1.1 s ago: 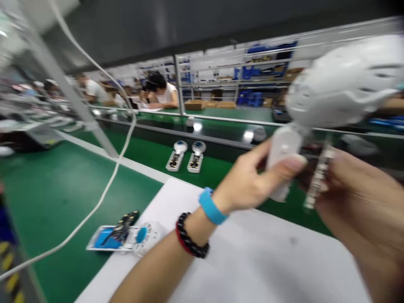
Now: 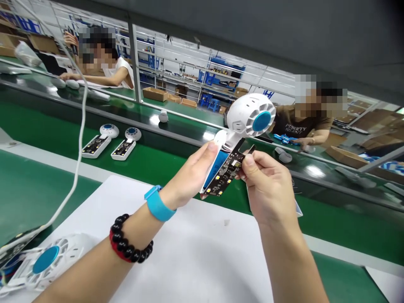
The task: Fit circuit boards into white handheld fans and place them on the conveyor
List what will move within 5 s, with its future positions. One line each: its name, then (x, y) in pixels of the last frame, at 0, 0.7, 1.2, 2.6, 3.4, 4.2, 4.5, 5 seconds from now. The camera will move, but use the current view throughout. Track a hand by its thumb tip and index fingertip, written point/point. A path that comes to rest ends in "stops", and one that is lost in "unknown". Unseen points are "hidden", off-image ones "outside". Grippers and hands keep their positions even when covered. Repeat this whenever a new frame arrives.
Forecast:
white handheld fan with circuit board: (234, 145) (235, 141) (273, 173) (246, 153) (243, 145) (249, 147) (253, 159) (251, 155)
left hand: (219, 139)/(233, 148) (213, 136)/(231, 149) (232, 201)/(239, 156) (224, 167)/(229, 136) (239, 180)/(230, 155) (237, 175)/(233, 150) (233, 190)/(227, 152) (236, 179)/(226, 153)
right hand: (242, 155)/(239, 163) (237, 157)/(236, 163) (234, 204)/(225, 211) (226, 168)/(228, 156) (256, 156)/(252, 150) (240, 160)/(248, 147) (238, 176)/(232, 169) (244, 159)/(234, 159)

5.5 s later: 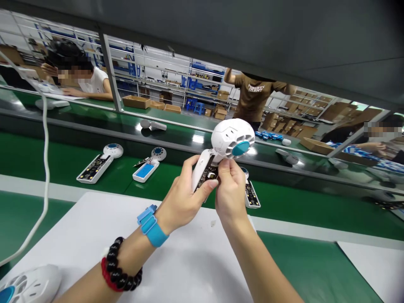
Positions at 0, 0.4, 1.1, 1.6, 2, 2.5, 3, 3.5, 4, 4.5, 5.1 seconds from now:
white handheld fan with circuit board: (219, 154) (218, 158) (180, 160) (162, 154) (165, 167) (159, 165) (23, 145) stops
white handheld fan with circuit board: (149, 165) (149, 165) (149, 165) (149, 165) (107, 153) (104, 146) (206, 206) (179, 175) (168, 161) (161, 151) (183, 162)
left hand: (216, 180)/(203, 157) (211, 189)/(209, 182) (190, 155)/(188, 154) (165, 141)/(164, 144) (122, 154)/(112, 147) (109, 150)/(106, 156) (175, 151)/(182, 151) (167, 157)/(194, 202) (158, 150)/(186, 167) (132, 188)/(167, 162) (155, 190)/(177, 166)
right hand: (221, 155)/(209, 158) (216, 151)/(214, 152) (186, 166)/(180, 152) (163, 180)/(165, 166) (166, 176)/(168, 174) (159, 172)/(156, 171) (215, 167)/(200, 144) (207, 144)/(208, 135) (176, 159)/(185, 169) (163, 189)/(156, 184) (173, 199)/(159, 185)

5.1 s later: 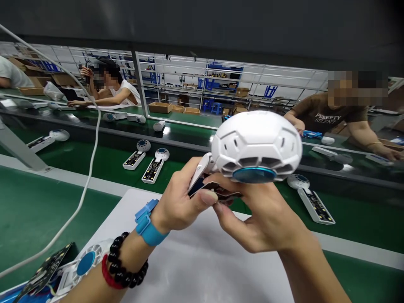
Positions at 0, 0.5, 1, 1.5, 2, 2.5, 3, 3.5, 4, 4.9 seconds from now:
white handheld fan with circuit board: (239, 164) (240, 167) (227, 157) (240, 162) (201, 175) (184, 167) (195, 168) (182, 179) stops
white handheld fan with circuit board: (60, 274) (60, 274) (60, 274) (60, 274) (60, 274) (60, 274) (74, 284) (114, 260) (245, 239) (218, 168)
left hand: (209, 191)/(217, 167) (217, 195)/(218, 167) (207, 165)/(216, 156) (235, 198)/(226, 190) (211, 162)/(208, 171) (194, 155)/(190, 157) (108, 256)/(118, 207) (117, 271)/(117, 247) (218, 211)/(201, 223) (205, 150)/(229, 182)
right hand: (219, 200)/(206, 186) (220, 197)/(216, 203) (215, 167)/(213, 162) (224, 154)/(224, 155) (206, 166)/(194, 169) (188, 178)/(191, 159) (196, 183)/(198, 173) (132, 263)/(141, 221) (264, 187)/(226, 162) (228, 162)/(230, 167)

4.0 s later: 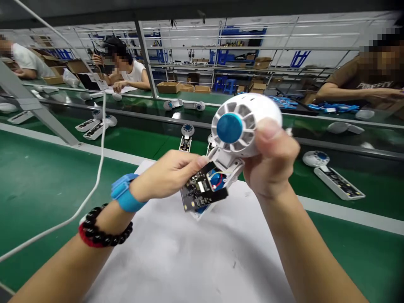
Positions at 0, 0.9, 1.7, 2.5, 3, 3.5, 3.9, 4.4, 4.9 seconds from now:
white handheld fan with circuit board: hidden (210, 118) (207, 116) (210, 90) (212, 95) (226, 106) (219, 103) (216, 96) (200, 85)
left hand: (213, 157)/(203, 179) (207, 112)/(231, 146) (201, 117)/(233, 138) (210, 158)/(215, 128) (210, 160)/(219, 127) (219, 171)/(225, 132) (217, 162)/(221, 131) (217, 161)/(220, 129) (208, 142)/(217, 118)
right hand: (252, 123)/(224, 116) (230, 124)/(231, 128) (228, 120)/(231, 134) (210, 158)/(210, 149) (212, 166)/(203, 156) (217, 172)/(208, 161) (213, 170)/(207, 154) (218, 160)/(211, 158) (214, 143)/(221, 119)

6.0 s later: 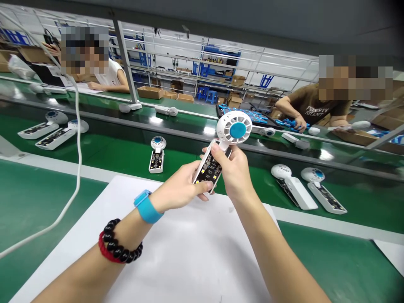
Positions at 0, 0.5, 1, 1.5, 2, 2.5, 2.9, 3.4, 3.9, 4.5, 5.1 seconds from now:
white handheld fan with circuit board: (221, 151) (224, 149) (180, 154) (168, 143) (189, 162) (56, 135) stops
white handheld fan with circuit board: (294, 186) (294, 186) (294, 186) (294, 186) (294, 186) (226, 172) (204, 152) (185, 149) (190, 148) (191, 137) (210, 152)
left hand: (222, 183)/(213, 176) (218, 182)/(211, 176) (197, 147)/(193, 146) (182, 136)/(176, 138) (176, 141)/(169, 131) (191, 153)/(190, 145) (194, 149)/(214, 169) (188, 141)/(200, 147) (185, 137)/(205, 152) (180, 159)/(193, 138) (192, 176)/(201, 142)
right hand: (211, 143)/(212, 143) (213, 143)/(214, 142) (192, 158)/(184, 147) (168, 172)/(179, 149) (192, 171)/(190, 166) (223, 169)/(232, 157) (218, 143)/(214, 131) (205, 148)/(207, 154) (203, 150)/(209, 157) (193, 167)/(191, 157) (196, 186)/(180, 176)

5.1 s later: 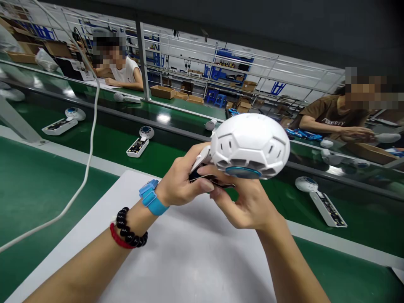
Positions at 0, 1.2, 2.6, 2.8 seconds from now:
white handheld fan with circuit board: (234, 157) (228, 149) hidden hidden
left hand: (212, 179)/(218, 145) (212, 180)/(213, 138) (208, 162)/(211, 141) (209, 163)/(210, 140)
right hand: (212, 189)/(197, 177) (213, 178)/(210, 178) (213, 170)/(214, 162) (214, 168)/(217, 165)

